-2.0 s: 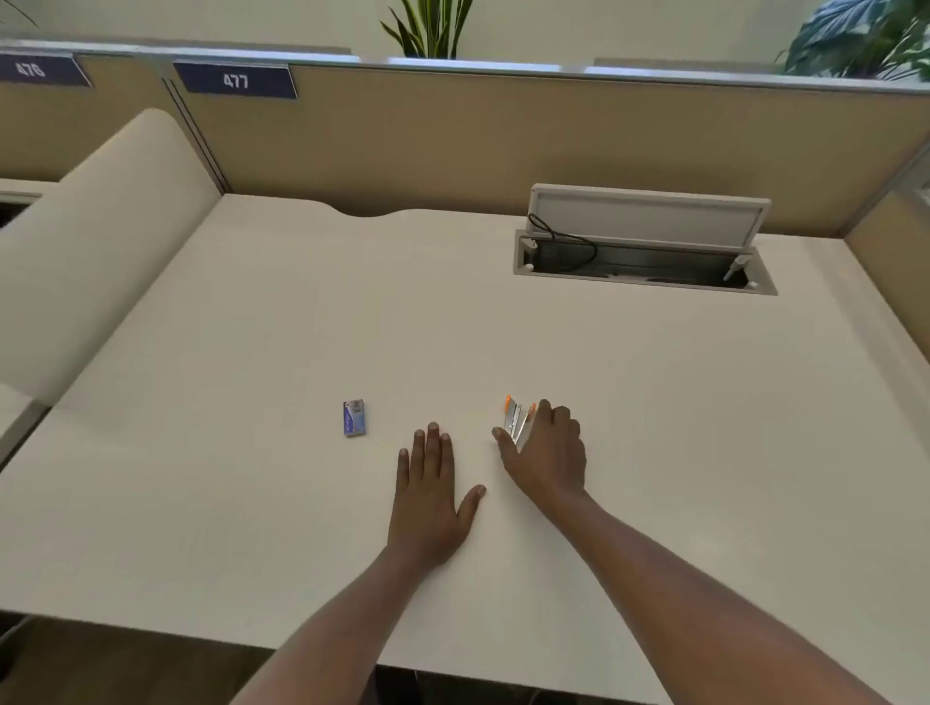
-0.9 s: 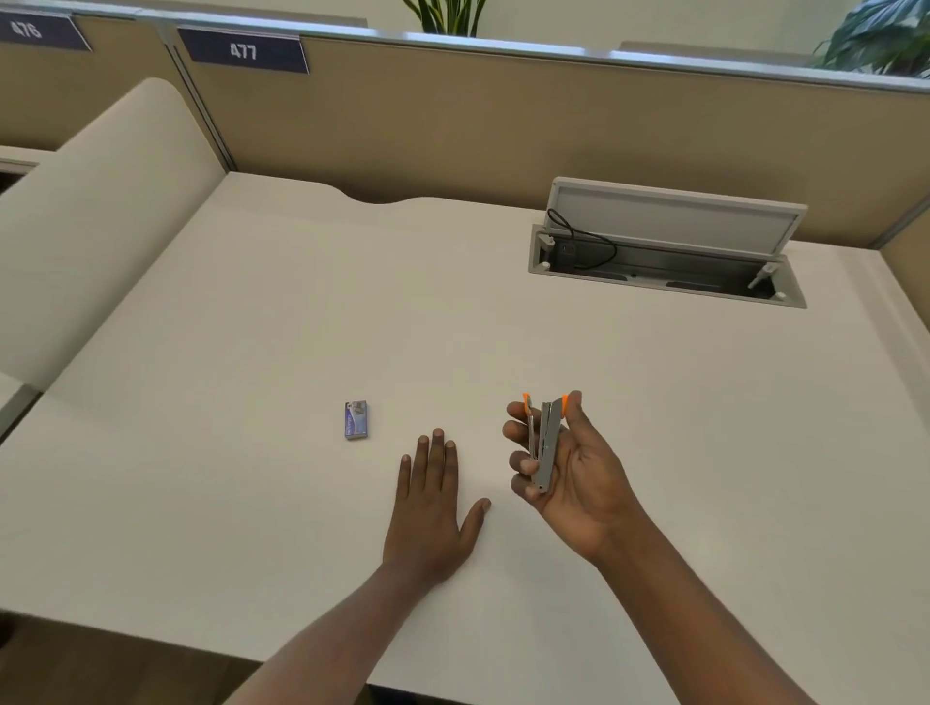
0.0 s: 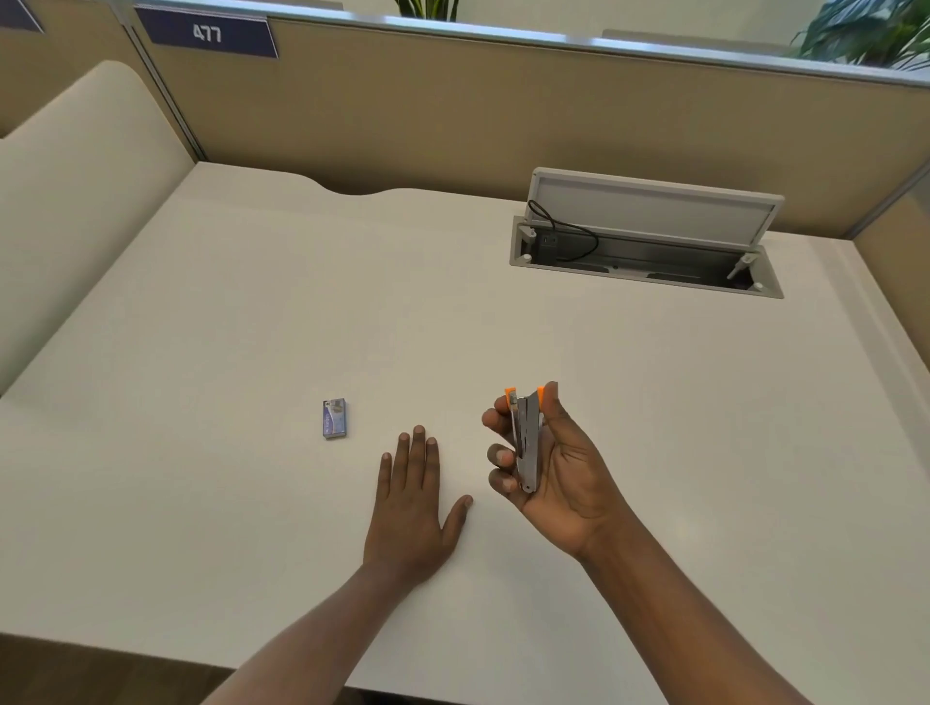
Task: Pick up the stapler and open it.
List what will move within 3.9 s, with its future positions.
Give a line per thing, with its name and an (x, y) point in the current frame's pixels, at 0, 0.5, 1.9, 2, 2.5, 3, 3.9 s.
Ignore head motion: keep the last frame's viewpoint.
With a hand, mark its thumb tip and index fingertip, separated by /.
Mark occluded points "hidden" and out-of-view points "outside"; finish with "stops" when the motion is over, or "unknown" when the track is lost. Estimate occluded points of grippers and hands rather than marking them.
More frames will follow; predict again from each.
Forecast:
metal stapler with orange tips: (527, 439) (525, 441) (522, 424) (521, 425) (549, 429) (535, 458) (529, 468)
left hand: (462, 496)/(428, 440) (462, 495)/(429, 440) (530, 421)/(522, 428) (528, 421)/(520, 428) (546, 453)/(536, 453) (567, 547)/(532, 528) (529, 444)/(519, 385)
right hand: (540, 383)/(494, 406) (538, 385)/(495, 403) (529, 420)/(497, 429) (525, 421)/(493, 431) (552, 396)/(520, 401) (535, 401)/(510, 383) (538, 404)/(506, 382)

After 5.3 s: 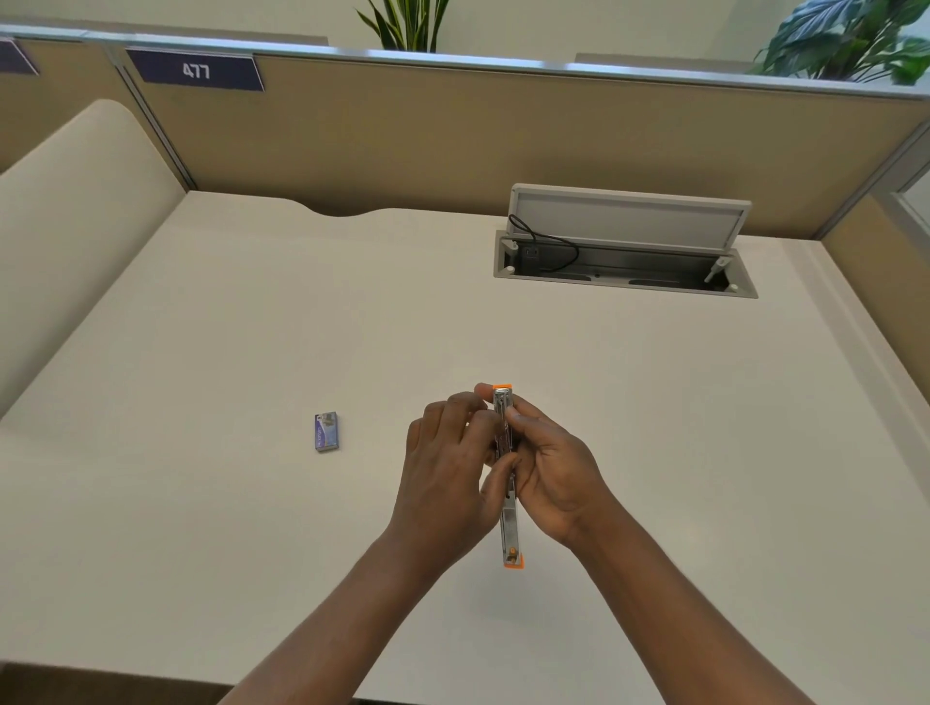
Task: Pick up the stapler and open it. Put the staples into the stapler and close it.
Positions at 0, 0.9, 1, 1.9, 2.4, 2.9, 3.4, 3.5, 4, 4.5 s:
metal stapler with orange tips: (509, 474) (514, 474) (509, 461) (522, 454) (524, 462) (514, 471) (527, 440) (522, 418) (521, 442) (508, 440)
left hand: (506, 453)/(500, 434) (469, 400)/(477, 390) (419, 369)/(481, 386) (429, 381)/(486, 402) (522, 421)/(500, 402) (489, 432)/(505, 424) (531, 480)/(505, 460) (527, 448)/(503, 455) (516, 456)/(501, 469) (363, 415)/(451, 430)
right hand: (505, 411)/(473, 391) (509, 411)/(480, 391) (501, 414)/(473, 381) (522, 382)/(503, 368) (521, 394)/(502, 381) (511, 408)/(492, 394) (523, 411)/(508, 402) (517, 418)/(502, 409) (527, 407)/(503, 418) (494, 433)/(505, 439)

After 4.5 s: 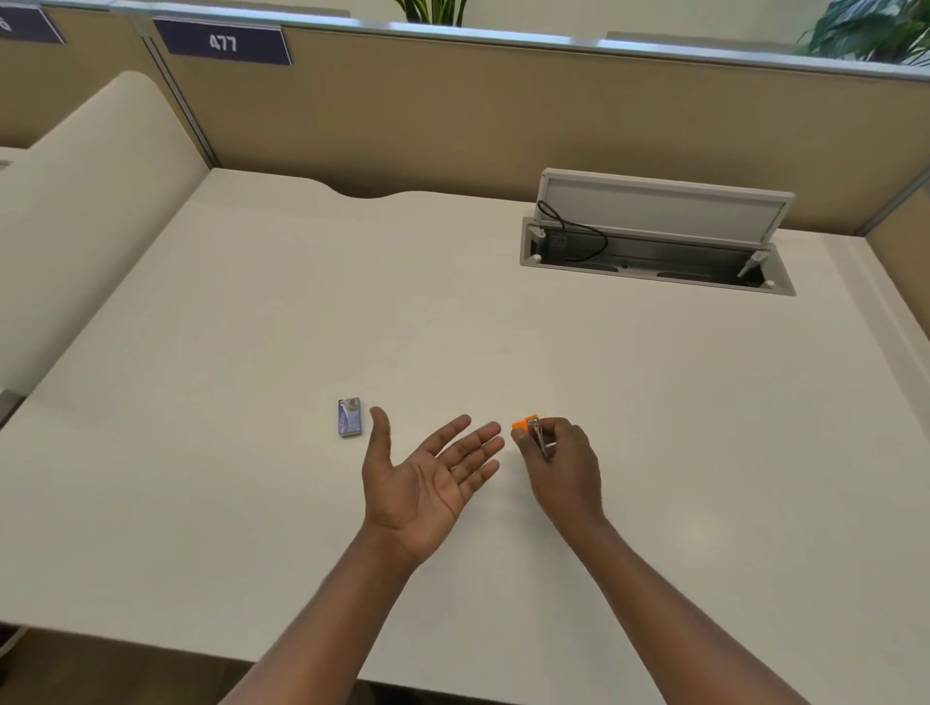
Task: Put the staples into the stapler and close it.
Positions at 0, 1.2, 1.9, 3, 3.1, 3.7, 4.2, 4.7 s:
metal stapler with orange tips: (535, 435) hidden hidden (523, 453) stops
left hand: (391, 404)/(477, 422) (381, 381)/(473, 393) (539, 388)/(582, 410) (862, 526)/(873, 532) (878, 541)/(888, 547) outside outside outside
right hand: (520, 426)/(530, 433) (493, 451)/(494, 446) (589, 452)/(589, 460) (879, 530)/(853, 527) (899, 546)/(873, 545) outside outside outside

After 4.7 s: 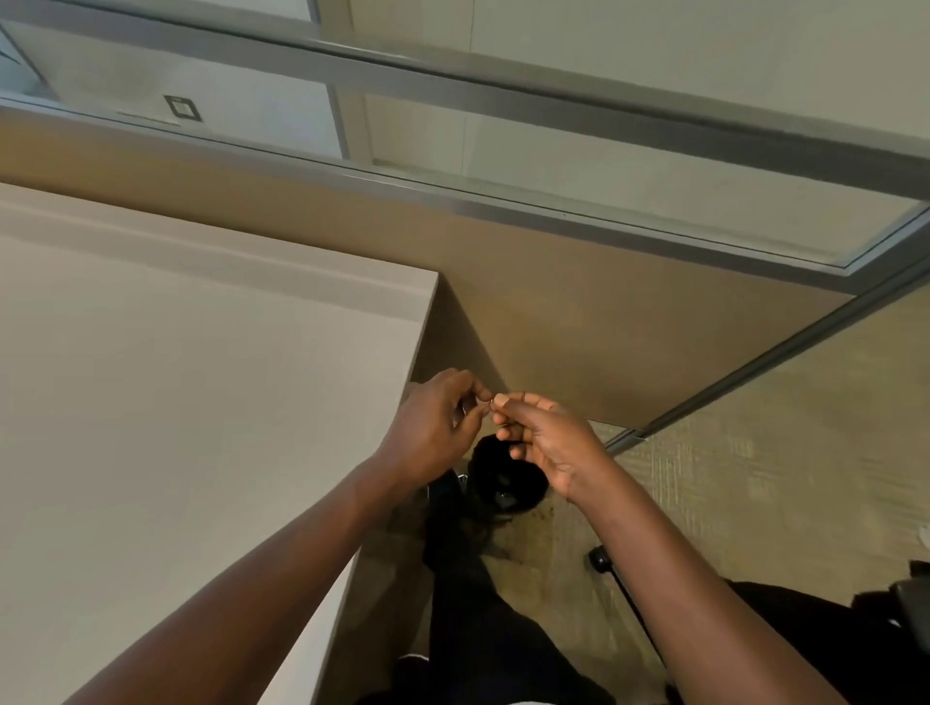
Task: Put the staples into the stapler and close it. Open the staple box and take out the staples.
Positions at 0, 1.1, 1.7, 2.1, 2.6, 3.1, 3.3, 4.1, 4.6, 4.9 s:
left hand: (484, 406)/(489, 399) (490, 408)/(491, 404) (491, 410)/(491, 405) (481, 420)/(480, 414) (459, 435)/(458, 428) (417, 443)/(402, 418) (352, 463)/(329, 429) outside outside outside
right hand: (493, 400)/(491, 406) (527, 447)/(519, 449) (524, 434)/(514, 442) (494, 405)/(489, 409) (474, 404)/(474, 400) (437, 400)/(448, 380) (375, 407)/(392, 379) outside/(23, 658) outside outside

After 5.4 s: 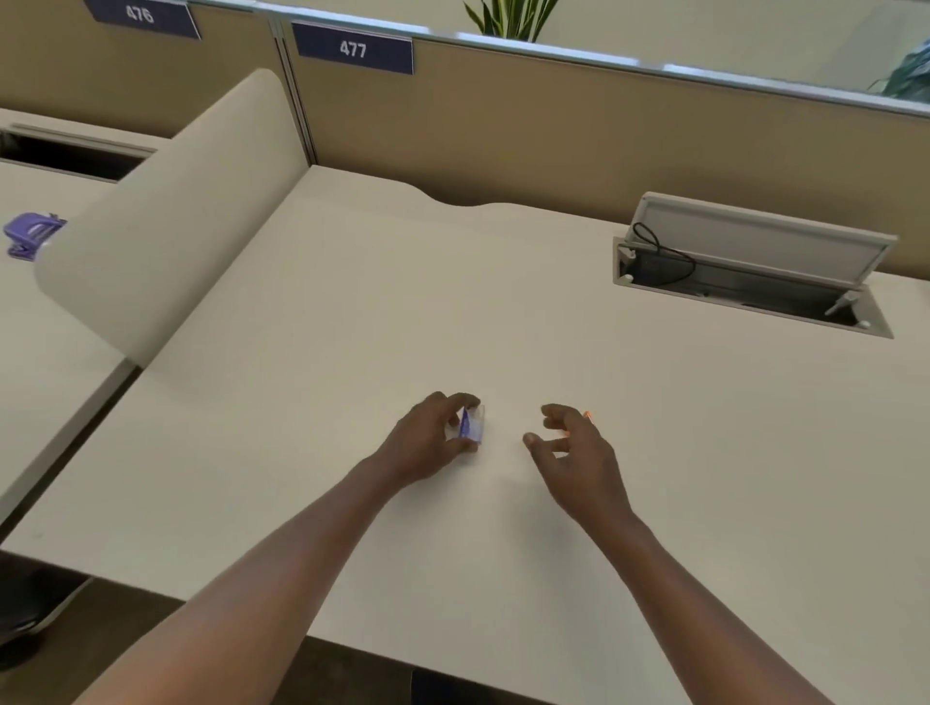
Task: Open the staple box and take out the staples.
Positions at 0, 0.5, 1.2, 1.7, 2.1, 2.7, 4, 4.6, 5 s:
small blue staple box: (471, 424) (493, 435) (502, 430) (502, 430) (501, 432) (497, 434) (490, 447) stops
left hand: (472, 445)/(477, 405) (480, 446)/(480, 394) (468, 434)/(476, 430) (452, 440)/(472, 428) (443, 440)/(458, 431) (470, 428)/(461, 442) (451, 444)/(450, 449) (443, 439)/(446, 434) (461, 447)/(458, 424)
right hand: (528, 439)/(543, 411) (502, 424)/(513, 424) (518, 424)/(518, 430) (519, 424)/(523, 427) (517, 428)/(514, 410) (516, 430)/(515, 415) (505, 448)/(506, 435) stops

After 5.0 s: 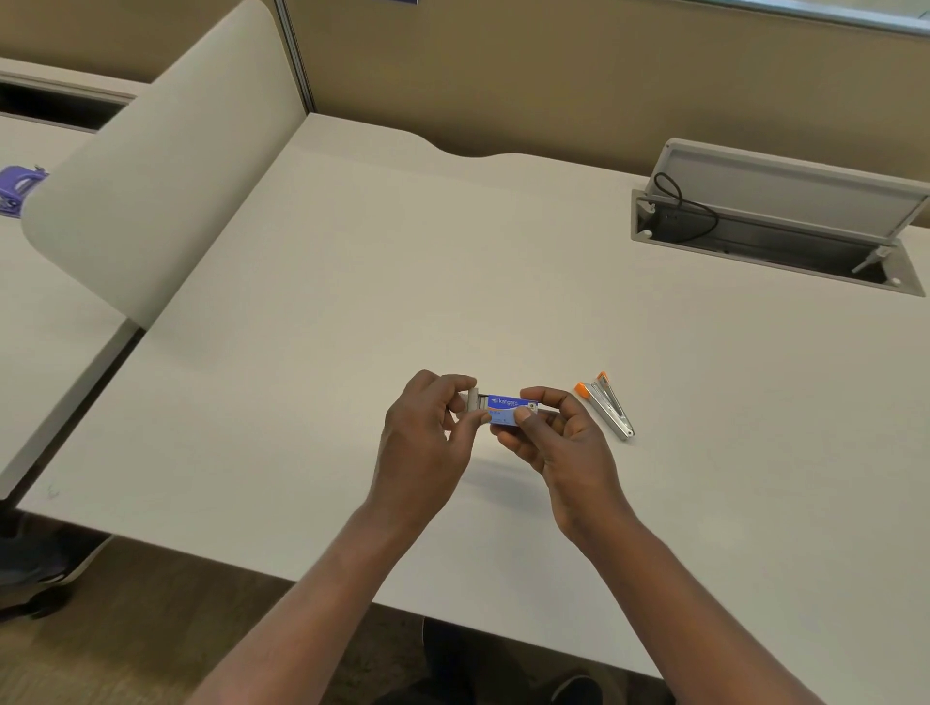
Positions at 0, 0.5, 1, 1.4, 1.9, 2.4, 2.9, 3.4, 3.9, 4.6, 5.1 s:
strip of staples: (472, 398) (458, 395) hidden hidden hidden hidden hidden hidden hidden (463, 402) (429, 428)
left hand: (478, 407)/(474, 384) (455, 404)/(464, 382) (445, 410)/(442, 401) (464, 405)/(453, 421) (451, 409)/(454, 421) (467, 410)/(461, 424) (451, 403)/(452, 421) (458, 401)/(459, 417) (460, 407)/(457, 416) (453, 401)/(456, 411) (425, 424)/(418, 440)

